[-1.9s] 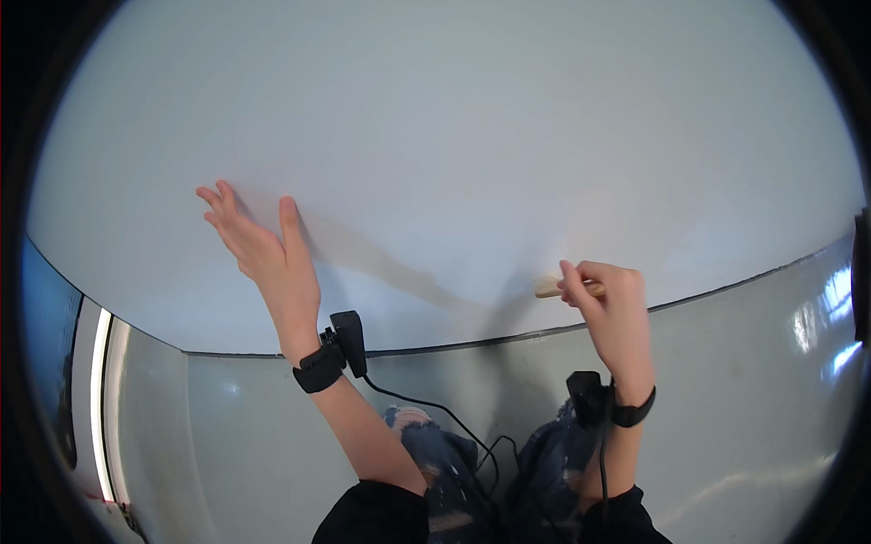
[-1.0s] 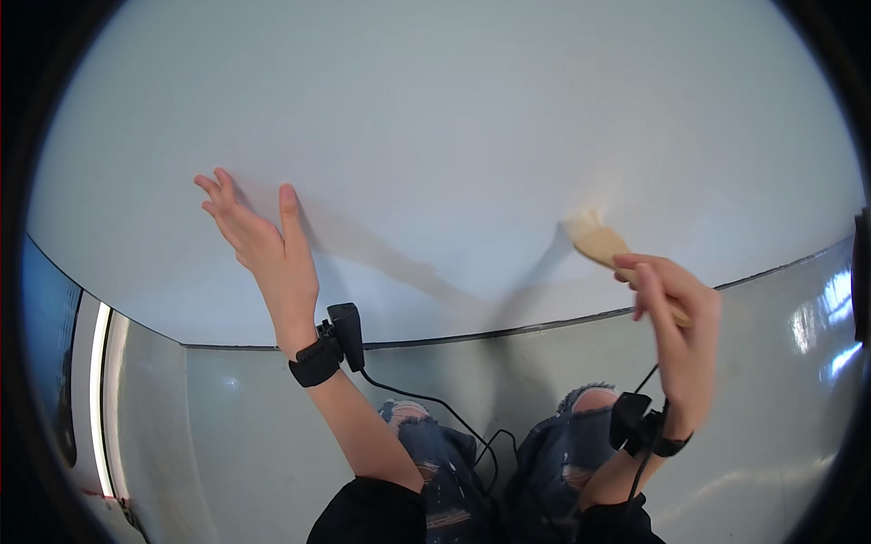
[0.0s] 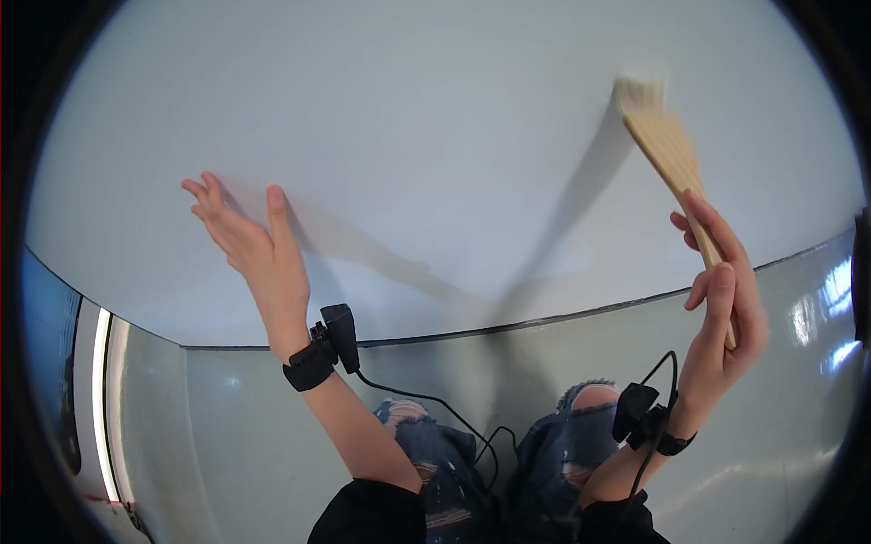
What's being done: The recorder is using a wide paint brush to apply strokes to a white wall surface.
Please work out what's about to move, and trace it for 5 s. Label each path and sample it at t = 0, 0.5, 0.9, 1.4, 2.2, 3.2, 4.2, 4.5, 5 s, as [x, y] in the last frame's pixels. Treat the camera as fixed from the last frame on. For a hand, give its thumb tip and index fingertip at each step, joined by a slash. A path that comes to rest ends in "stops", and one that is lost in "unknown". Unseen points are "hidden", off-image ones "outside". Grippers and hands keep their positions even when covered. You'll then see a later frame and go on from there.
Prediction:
wide wooden paint brush: [676, 166] [634, 270] [702, 149] [629, 265] [590, 290] [542, 295] [503, 253] [479, 266] [457, 314]
right hand: [722, 257]/[693, 297] [674, 269]/[653, 282] [747, 259]/[708, 282] [661, 258]/[651, 268] [612, 270]/[609, 291] [553, 278]/[557, 298] [567, 299]/[570, 313] [510, 299]/[531, 309] [463, 305]/[476, 315]

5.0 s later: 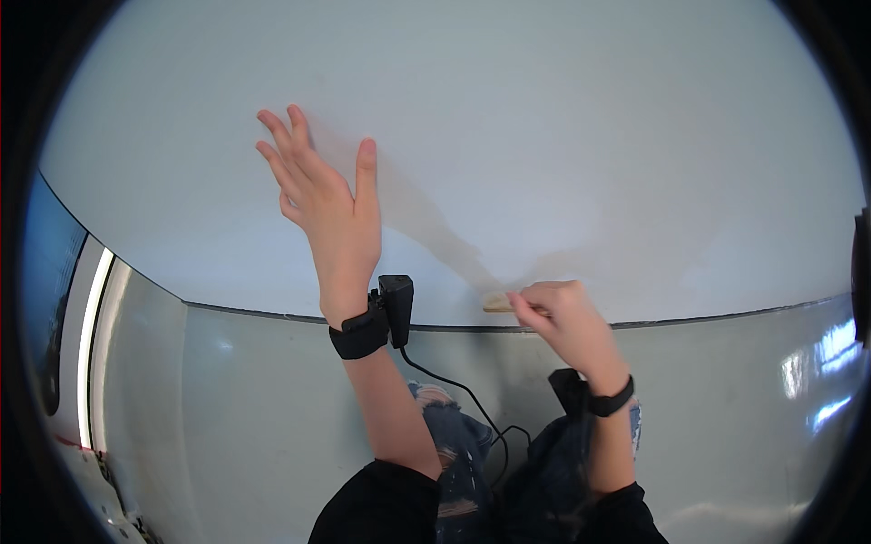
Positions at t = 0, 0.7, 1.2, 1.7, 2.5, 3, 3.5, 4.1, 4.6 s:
wide wooden paint brush: [504, 305] [657, 148] [577, 268] [734, 154] [665, 240] [710, 178] [673, 244] [727, 198] [701, 245]
right hand: [512, 297]/[520, 308] [677, 257]/[682, 209] [599, 308]/[598, 297] [747, 288]/[744, 260] [714, 310]/[692, 296] [740, 287]/[724, 239] [710, 310]/[701, 299] [751, 279]/[719, 278] [751, 293]/[717, 288]

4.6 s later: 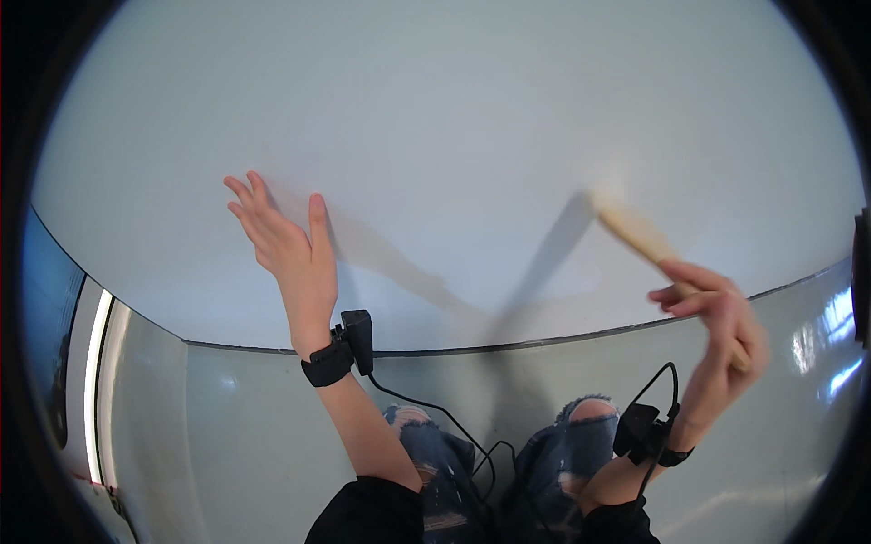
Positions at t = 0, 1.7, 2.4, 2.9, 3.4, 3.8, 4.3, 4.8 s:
wide wooden paint brush: [645, 241] [565, 284] [597, 257] [583, 269] [655, 222] [617, 256] [684, 230] [634, 273]
right hand: [709, 282]/[670, 282] [580, 321]/[580, 324] [627, 323]/[621, 333] [603, 289]/[600, 297] [685, 309]/[663, 327] [629, 286]/[620, 300] [735, 313]/[697, 347] [667, 270]/[643, 285]

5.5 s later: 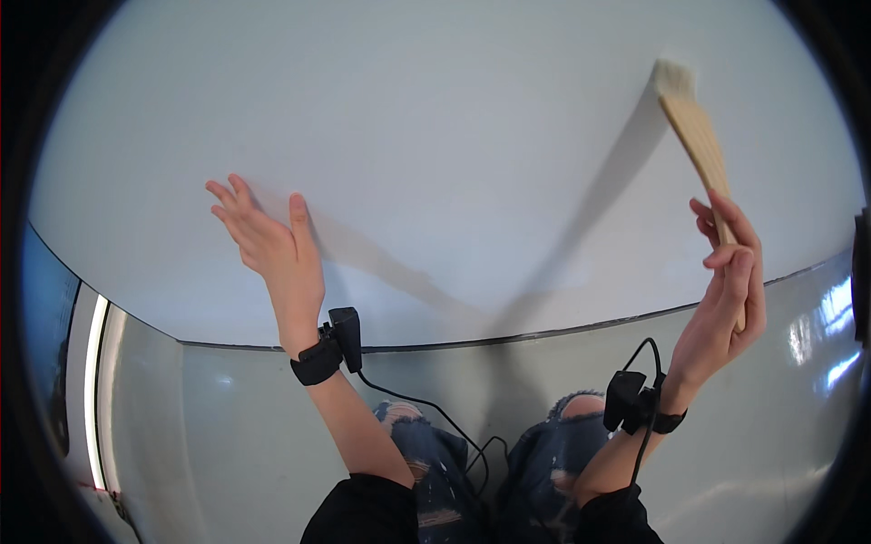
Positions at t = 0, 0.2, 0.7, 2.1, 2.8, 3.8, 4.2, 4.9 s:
wide wooden paint brush: [702, 150] [680, 206] [686, 202] [654, 270] [663, 216] [626, 228] [611, 256] [560, 261]
right hand: [755, 250]/[713, 267] [744, 266]/[704, 302] [748, 279]/[707, 306] [717, 265]/[697, 307] [730, 273]/[689, 300] [679, 290]/[657, 312] [687, 307]/[651, 335] [560, 322]/[588, 324]

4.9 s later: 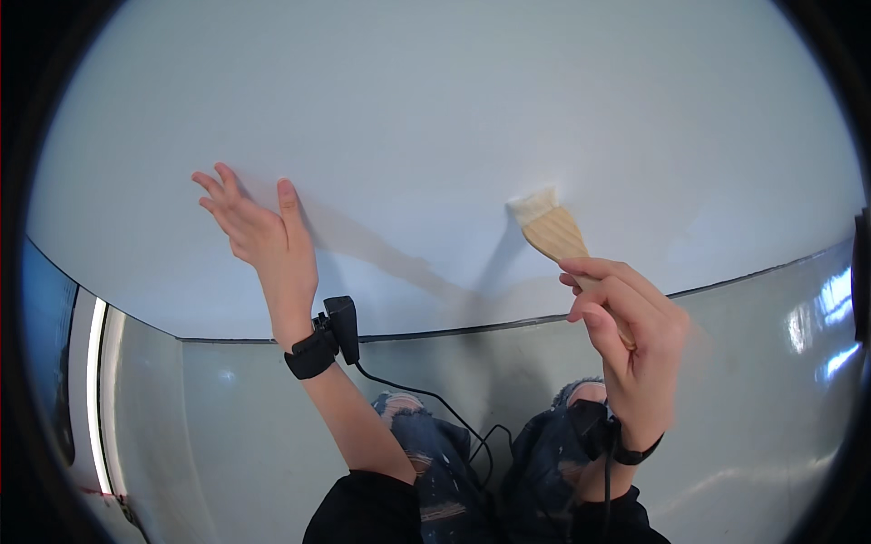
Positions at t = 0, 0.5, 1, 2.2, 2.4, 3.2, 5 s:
wide wooden paint brush: [565, 245] [650, 193] [577, 258] [635, 266] [732, 187] [631, 259] hidden
right hand: [565, 309]/[594, 311] [742, 325]/[670, 300] [603, 248]/[588, 270] [690, 262]/[656, 292] [767, 308]/[725, 287] [680, 248]/[652, 274] unknown

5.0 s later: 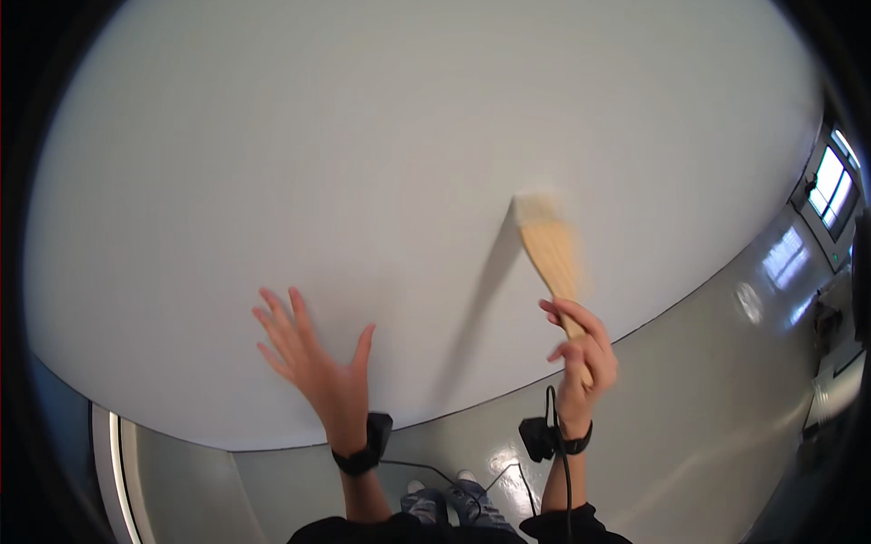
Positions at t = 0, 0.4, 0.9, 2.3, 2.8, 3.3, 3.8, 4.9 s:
wide wooden paint brush: [557, 268] [526, 324] [615, 276] [548, 303] [601, 238] [612, 268] [605, 267] [597, 294]
left hand: [359, 327]/[295, 290] [359, 320]/[298, 279] [355, 325]/[287, 284] [429, 276]/[341, 286] [436, 276]/[341, 296] [443, 277]/[341, 295] unknown
right hand: [571, 337]/[557, 356] [541, 360]/[534, 374] [662, 339]/[629, 354] [569, 330]/[579, 329] [624, 290]/[623, 297] [662, 293]/[646, 318] [632, 308]/[632, 320] [629, 309]/[626, 323]

